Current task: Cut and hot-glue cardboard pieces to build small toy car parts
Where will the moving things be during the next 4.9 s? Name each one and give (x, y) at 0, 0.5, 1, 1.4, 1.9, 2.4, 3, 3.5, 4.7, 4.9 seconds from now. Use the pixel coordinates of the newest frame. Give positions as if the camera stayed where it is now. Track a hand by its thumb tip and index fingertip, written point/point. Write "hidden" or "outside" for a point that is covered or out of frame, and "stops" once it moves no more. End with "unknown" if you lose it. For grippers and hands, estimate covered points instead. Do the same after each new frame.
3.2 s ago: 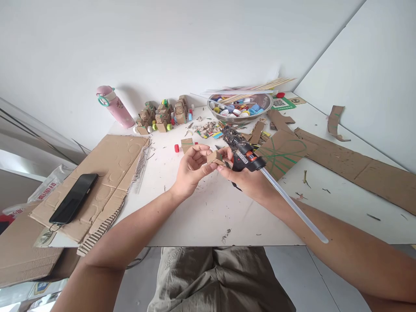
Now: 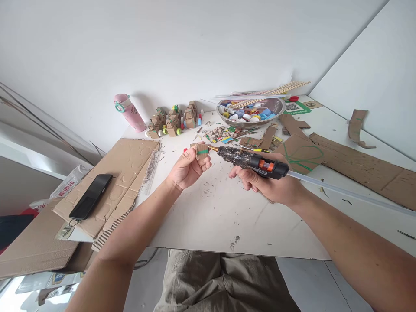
black and orange hot glue gun: (253, 160) (254, 156) (254, 157) (248, 163) (249, 161) (252, 159) (252, 159) (252, 160) (261, 154) (264, 151)
small folded cardboard box with green marks: (202, 151) (202, 151) (202, 151) (205, 152) (206, 150) (206, 149) (206, 149) (205, 148) (203, 146) (210, 153)
left hand: (198, 139)/(199, 135) (199, 140)/(200, 133) (199, 140)/(199, 134) (206, 143)/(202, 144) (204, 144)/(202, 143) (202, 143)/(201, 141) (203, 143)/(201, 139) (202, 145)/(201, 140) (200, 142)/(196, 145) (207, 146)/(204, 149)
right hand: (235, 171)/(237, 177) (242, 166)/(235, 181) (242, 163)/(238, 179) (227, 173)/(242, 176) (229, 171)/(240, 174) (227, 173)/(236, 170) (228, 169)/(242, 173) (227, 168)/(242, 174) (232, 161)/(244, 170) (230, 158)/(244, 164)

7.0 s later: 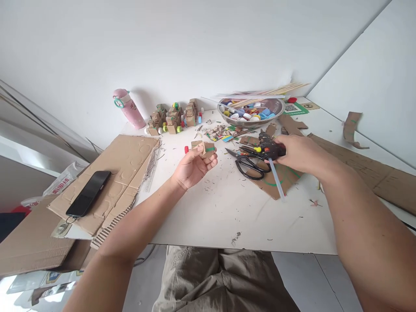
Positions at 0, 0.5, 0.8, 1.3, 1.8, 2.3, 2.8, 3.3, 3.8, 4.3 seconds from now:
small folded cardboard box with green marks: (209, 149) (211, 151) (213, 154) (217, 156) (223, 163) (225, 168) (224, 167) (222, 165) (218, 161) (214, 154)
left hand: (207, 144)/(205, 144) (210, 148)/(202, 145) (219, 157)/(204, 148) (225, 161)/(207, 150) (227, 170)/(216, 153) (224, 174)/(223, 152) (225, 172)/(220, 149) (222, 172)/(219, 154) (220, 166)/(212, 152) (212, 151)/(209, 152)

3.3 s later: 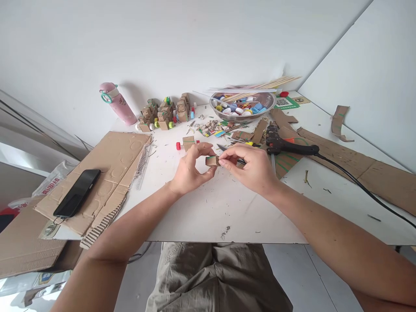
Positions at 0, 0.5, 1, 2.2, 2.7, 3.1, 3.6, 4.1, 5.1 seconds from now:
small folded cardboard box with green marks: (212, 160) (208, 157) (204, 149) (208, 151) (214, 158) (210, 155) (216, 158) (217, 157) (209, 150)
left hand: (212, 167)/(209, 149) (210, 162)/(202, 148) (202, 146)/(199, 148) (207, 148)/(203, 149) (213, 153)/(212, 152) (210, 149)/(209, 146) (218, 152)/(214, 155) (217, 152)/(216, 153) (206, 145)/(202, 151)
right hand: (218, 159)/(219, 164) (230, 145)/(235, 152) (219, 156)/(214, 150) (216, 160)/(208, 151) (213, 166)/(205, 151) (228, 158)/(217, 144) (215, 163)/(208, 151) (215, 160)/(210, 153) (231, 148)/(215, 154)

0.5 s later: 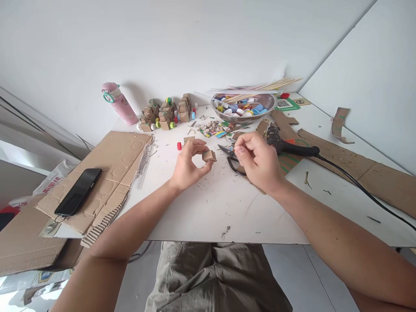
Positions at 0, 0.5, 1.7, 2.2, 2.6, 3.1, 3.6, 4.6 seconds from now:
small folded cardboard box with green marks: (209, 157) (205, 150) (210, 151) (215, 159) (211, 155) (218, 158) (218, 157) (210, 150)
left hand: (211, 162)/(204, 148) (203, 147)/(200, 148) (208, 148)/(204, 149) (215, 154)/(213, 153) (212, 149)/(211, 147) (220, 152)/(215, 155) (219, 152)/(217, 154) (207, 145)/(203, 151)
right hand: (231, 146)/(236, 153) (221, 157)/(216, 150) (217, 160)/(210, 152) (214, 166)/(206, 151) (230, 158)/(218, 144) (216, 163)/(210, 151) (217, 161)/(211, 154) (232, 149)/(216, 154)

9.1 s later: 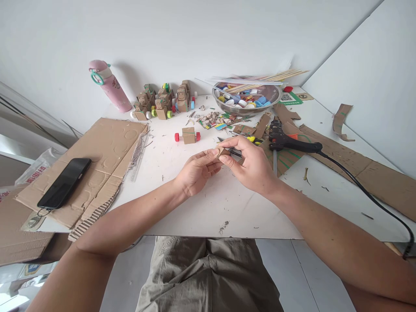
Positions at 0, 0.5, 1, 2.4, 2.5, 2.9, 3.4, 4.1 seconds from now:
small folded cardboard box with green marks: (223, 153) (222, 154) (220, 151) (220, 153) (220, 153) (219, 152) (214, 151) (219, 152)
left hand: (222, 148)/(216, 154) (222, 148)/(216, 153) (218, 146)/(214, 149) (223, 146)/(221, 150) (222, 146)/(220, 151) (221, 144)/(218, 148) (216, 143)/(215, 145) (221, 145)/(218, 148)
right hand: (217, 155)/(216, 149) (216, 155)/(217, 150) (217, 154)/(219, 132) (214, 158)/(222, 138) (214, 158)/(222, 139) (223, 155)/(221, 140) (233, 137)/(229, 141) (217, 154)/(216, 142)

